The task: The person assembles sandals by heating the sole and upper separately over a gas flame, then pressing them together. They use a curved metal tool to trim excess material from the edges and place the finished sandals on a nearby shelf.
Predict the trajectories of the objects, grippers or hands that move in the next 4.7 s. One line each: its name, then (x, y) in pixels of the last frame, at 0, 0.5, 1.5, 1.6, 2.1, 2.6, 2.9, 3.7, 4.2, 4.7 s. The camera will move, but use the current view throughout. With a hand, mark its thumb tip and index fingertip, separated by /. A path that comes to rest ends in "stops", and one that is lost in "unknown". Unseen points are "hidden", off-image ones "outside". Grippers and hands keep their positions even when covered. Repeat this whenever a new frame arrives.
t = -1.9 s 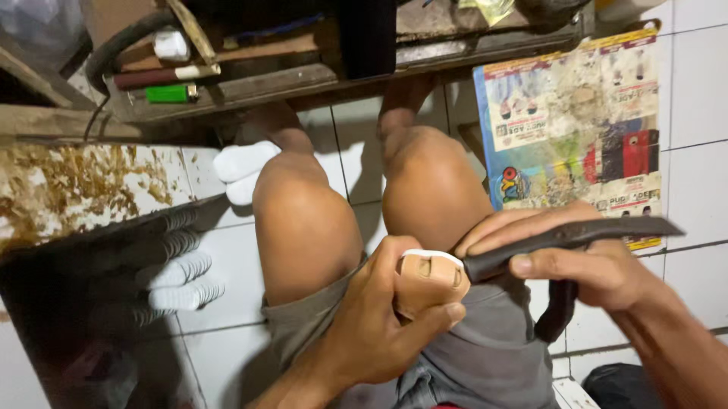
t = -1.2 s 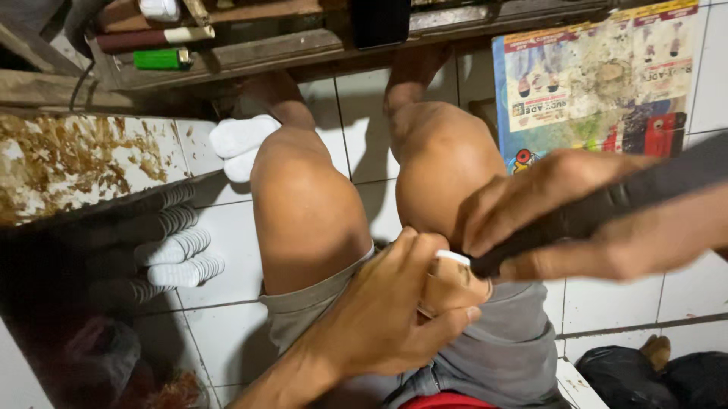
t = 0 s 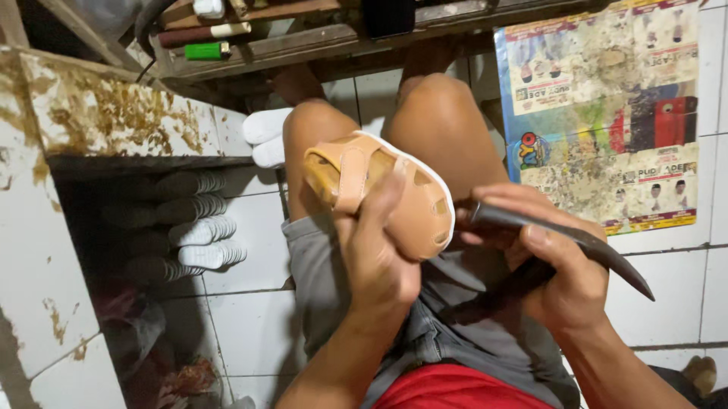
tan sandal with white sole on a last: (381, 193) (381, 178) (380, 188) (381, 185) (384, 179) (395, 177) (392, 211) (389, 207) (393, 214) (393, 215)
curved black metal cobbler's hammer: (552, 244) (544, 246) (554, 252) (554, 249) (539, 209) (544, 191) (559, 217) (534, 208) (530, 198) (540, 223)
left hand: (387, 181)/(366, 151) (387, 153)/(369, 135) (398, 184)/(323, 150) (405, 181)/(327, 147) (416, 187)/(340, 146) (437, 202)/(362, 133) (389, 205)/(353, 145) (377, 195)/(390, 154) (384, 208)/(403, 161) (388, 200)/(400, 161)
right hand: (532, 231)/(492, 207) (500, 217)/(487, 190) (511, 255)/(484, 233) (500, 259)/(480, 233) (513, 209)/(477, 198) (496, 210)/(474, 205) (524, 240)/(486, 227) (484, 225)/(463, 215) (490, 225)/(461, 216) (487, 246)/(465, 225)

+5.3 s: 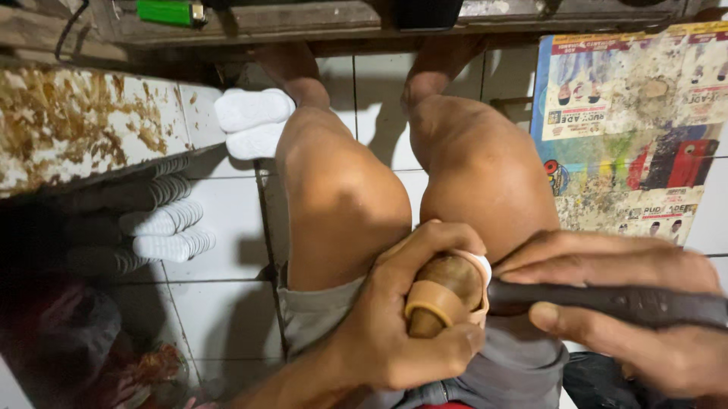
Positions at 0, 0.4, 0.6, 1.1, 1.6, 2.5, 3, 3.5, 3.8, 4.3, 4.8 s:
tan sandal with white sole on a last: (448, 293) (514, 348) (536, 332) (563, 330) (541, 386) (668, 240) (609, 237) outside (482, 312) (486, 327) (470, 309)
curved black metal cobbler's hammer: (620, 304) (618, 217) (571, 199) (706, 279) stops
left hand: (474, 333)/(471, 259) outside/(506, 251) outside/(519, 250) outside/(580, 238) outside/(575, 359) (672, 276)/outside (616, 243)/(624, 209) outside/(672, 356) (475, 365)/(503, 263) outside/(411, 238) (498, 389)/(400, 236)
right hand: (536, 311)/(502, 280) (581, 204)/(575, 182) (561, 199)/(577, 178) (547, 374)/(631, 346) outside/(543, 288) (655, 317)/outside (628, 230)/(656, 142) outside/(664, 318) (611, 335)/(517, 231) (592, 359)/(513, 252) (568, 352)/(505, 261)

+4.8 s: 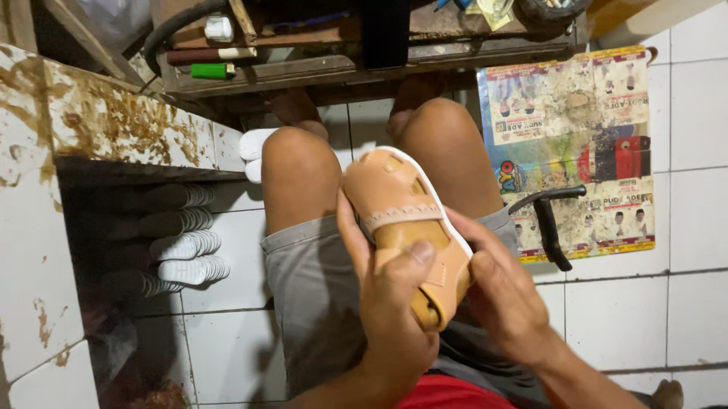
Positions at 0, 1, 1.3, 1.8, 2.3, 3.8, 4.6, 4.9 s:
tan sandal with white sole on a last: (407, 233) (443, 277) (455, 279) (451, 278) (471, 268) (628, 66) (509, 175) (523, 189)
left hand: (410, 253)/(353, 183) (451, 290)/(410, 220) (475, 301)/(434, 229) (464, 281)/(421, 240) (456, 260)/(438, 208) (517, 118)/(520, 95) (512, 160)/(514, 136) (526, 193)/(526, 164)
right hand: (485, 260)/(445, 216) (476, 359)/(456, 249) (476, 360)/(461, 259) (477, 358)/(461, 263) (508, 340)/(488, 245) (613, 129)/(600, 107) (520, 167)/(514, 100) (538, 190)/(524, 142)

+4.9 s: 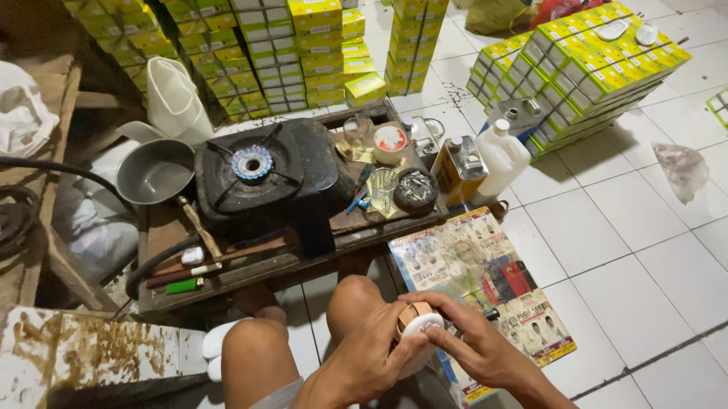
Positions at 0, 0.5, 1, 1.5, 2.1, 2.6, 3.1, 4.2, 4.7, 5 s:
tan sandal with white sole on a last: (419, 335) (350, 390) (322, 383) (329, 388) (359, 404) (350, 398) (358, 386) (363, 368) (353, 369) (375, 375)
left hand: (417, 338)/(416, 317) outside/(345, 347) (300, 394)/(309, 347) (313, 381)/(285, 354) outside/(307, 384) (347, 392)/(295, 349) (354, 367)/(334, 333) (350, 376)/(333, 318) (339, 356)/(320, 331) (380, 374)/(350, 323)
right hand: (428, 334)/(410, 302) (381, 348)/(352, 322) (374, 372)/(343, 351) (380, 398)/(356, 350) outside/(373, 379) outside/(373, 372) outside/(370, 359) (411, 352)/(363, 330) outside/(379, 334) outside/(388, 348)

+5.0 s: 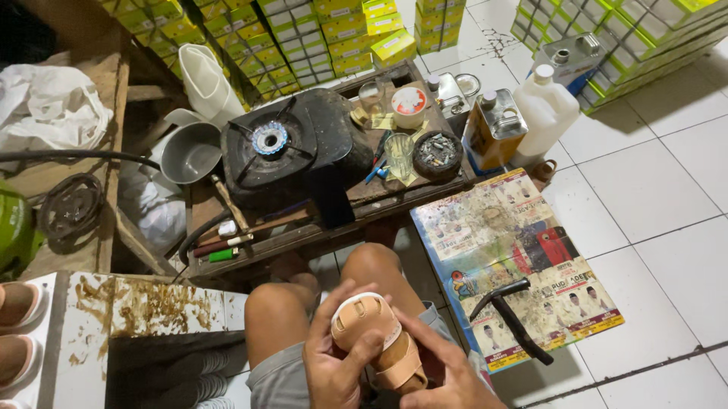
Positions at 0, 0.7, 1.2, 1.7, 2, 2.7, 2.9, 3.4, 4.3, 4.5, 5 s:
tan sandal with white sole on a last: (378, 339) (269, 382) outside hidden hidden hidden hidden hidden hidden hidden hidden
tan sandal upper on a last, without sole: hidden hidden hidden hidden hidden hidden outside (411, 311) (414, 204) (420, 201) (411, 209)
white rubber sole: (268, 324) (268, 324) (268, 324) (268, 324) (268, 324) (268, 324) (268, 324) (268, 324) (284, 323) (274, 328) (252, 342)
left hand: (378, 337)/(353, 289) (262, 404)/(242, 348) outside unknown
right hand: (405, 407)/(397, 313) (323, 408)/(296, 332) (225, 352)/(209, 333) (252, 315)/(246, 306) (231, 345)/(219, 338) (250, 397)/(231, 392) outside (414, 285)/(380, 288) (432, 167)/(386, 174) (439, 166)/(395, 169) (426, 175)/(380, 177)

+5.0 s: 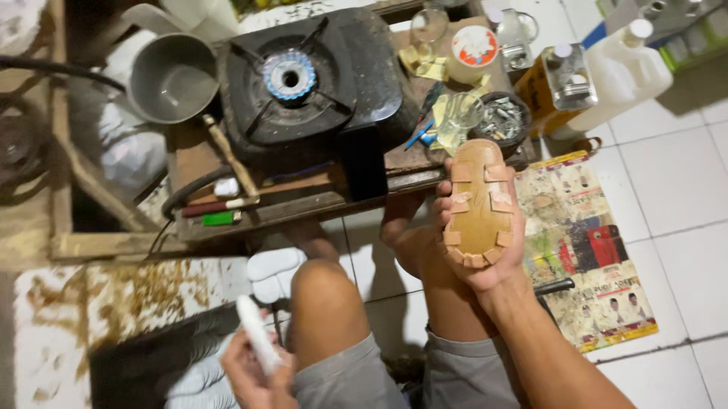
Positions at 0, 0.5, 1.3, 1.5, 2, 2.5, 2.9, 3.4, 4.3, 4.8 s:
tan sandal upper on a last, without sole: (479, 204) (489, 256) (494, 274) (492, 271) (460, 239) (444, 262) (433, 270) (431, 259) (428, 252) (421, 247)
white rubber sole: (259, 337) (338, 362) (338, 362) (338, 362) (327, 359) (321, 363) (321, 363) (321, 363) (234, 289) (253, 28)
left hand: (281, 352)/(250, 333) outside (468, 363)/(400, 275) (466, 343)/(410, 267) (335, 370)/(302, 338) (432, 338)/(390, 289) (421, 335)/(384, 289) (426, 326)/(385, 282) (237, 297)/(230, 264) (264, 36)/outside
right hand: (512, 166)/(451, 161) (503, 228)/(447, 217) (500, 250)/(461, 244) (498, 247)/(461, 236) (464, 220)/(427, 210) (444, 238)/(407, 237) (442, 241)/(401, 250) (444, 232)/(403, 237) (463, 213)/(408, 221) (450, 208)/(401, 218)

